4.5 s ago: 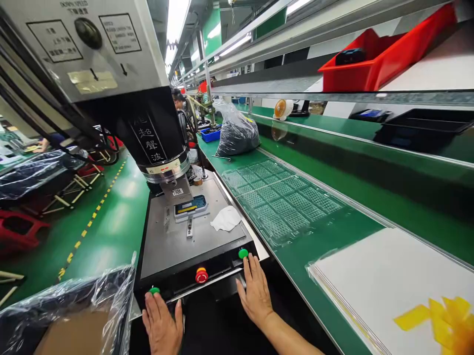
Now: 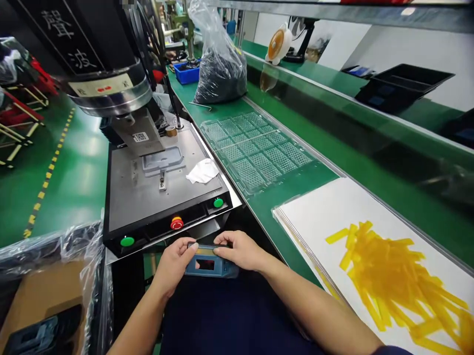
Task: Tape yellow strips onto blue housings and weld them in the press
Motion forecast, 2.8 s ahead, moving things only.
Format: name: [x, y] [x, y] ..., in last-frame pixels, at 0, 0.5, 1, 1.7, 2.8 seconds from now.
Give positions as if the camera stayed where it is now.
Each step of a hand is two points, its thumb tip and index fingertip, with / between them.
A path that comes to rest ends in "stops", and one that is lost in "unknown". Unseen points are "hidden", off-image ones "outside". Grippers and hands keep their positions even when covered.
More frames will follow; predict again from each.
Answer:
blue housing with yellow strip: [210, 263] [208, 265] [213, 270] [209, 255] [216, 124]
left hand: [199, 243]/[198, 240] [205, 250]/[192, 235] [198, 244]/[200, 236] [202, 233]/[198, 225] [150, 190]/[140, 185]
right hand: [214, 250]/[214, 248] [217, 248]/[209, 248] [223, 250]/[215, 251] [222, 271]/[218, 240] [215, 130]/[224, 122]

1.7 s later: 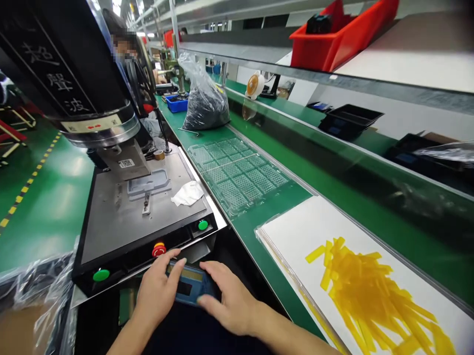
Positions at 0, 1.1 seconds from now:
blue housing with yellow strip: [190, 284] [202, 149]
left hand: [183, 259]/[180, 251] [133, 214]/[122, 209]
right hand: [202, 301]/[199, 265] [200, 154]/[209, 147]

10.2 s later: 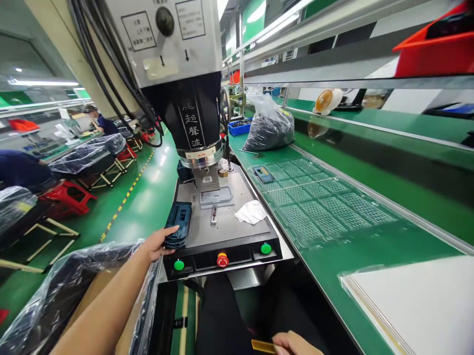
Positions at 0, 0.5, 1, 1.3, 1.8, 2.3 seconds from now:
blue plastic housing: [179, 218] [175, 218] [159, 211] [232, 292] [251, 317] [251, 319]
yellow strip: hidden hidden [279, 311] [282, 300] [270, 301] [268, 303]
left hand: [178, 226]/[178, 231] [168, 223]/[167, 226] [163, 229]/[164, 225] [233, 302]/[228, 285] [243, 305]/[244, 297] [246, 308]/[244, 294]

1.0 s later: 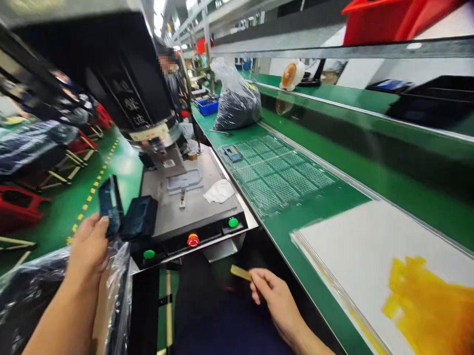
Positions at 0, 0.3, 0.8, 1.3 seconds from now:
blue plastic housing: [110, 204] [200, 267] [218, 283] [219, 285]
yellow strip: [241, 273] [244, 263] [234, 267] [233, 268]
left hand: [119, 222]/[120, 218] [200, 275]/[197, 261] [210, 275]/[213, 268] [213, 277]/[213, 266]
right hand: [252, 274]/[248, 279] [252, 267]/[249, 268] [243, 268]/[247, 271] [242, 277]/[244, 274]

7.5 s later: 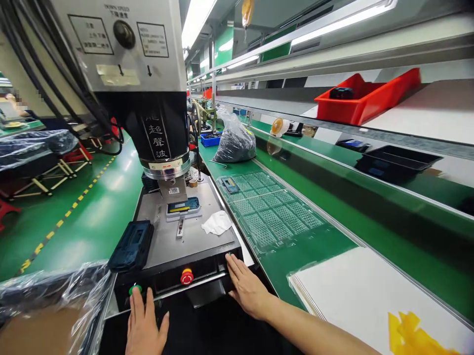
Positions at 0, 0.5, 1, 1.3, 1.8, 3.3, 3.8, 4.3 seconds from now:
blue plastic housing: [183, 206] [183, 206] [183, 206] [181, 207] [183, 205] [193, 343] outside outside
yellow strip: [179, 209] hidden hidden hidden hidden [190, 328] [201, 344] [204, 342]
left hand: [164, 308]/[150, 288] [112, 333]/[93, 328] [95, 342]/[93, 349] [94, 341]/[94, 345] [99, 339]/[95, 345] [188, 322]/[188, 323] [196, 340]/[194, 336] [192, 324]/[194, 322]
right hand: [233, 289]/[226, 265] [228, 273]/[219, 263] [207, 232]/[203, 225] [189, 215]/[190, 210] [186, 211]/[191, 208] [199, 326]/[206, 329] [211, 342]/[209, 342] [216, 325]/[211, 336]

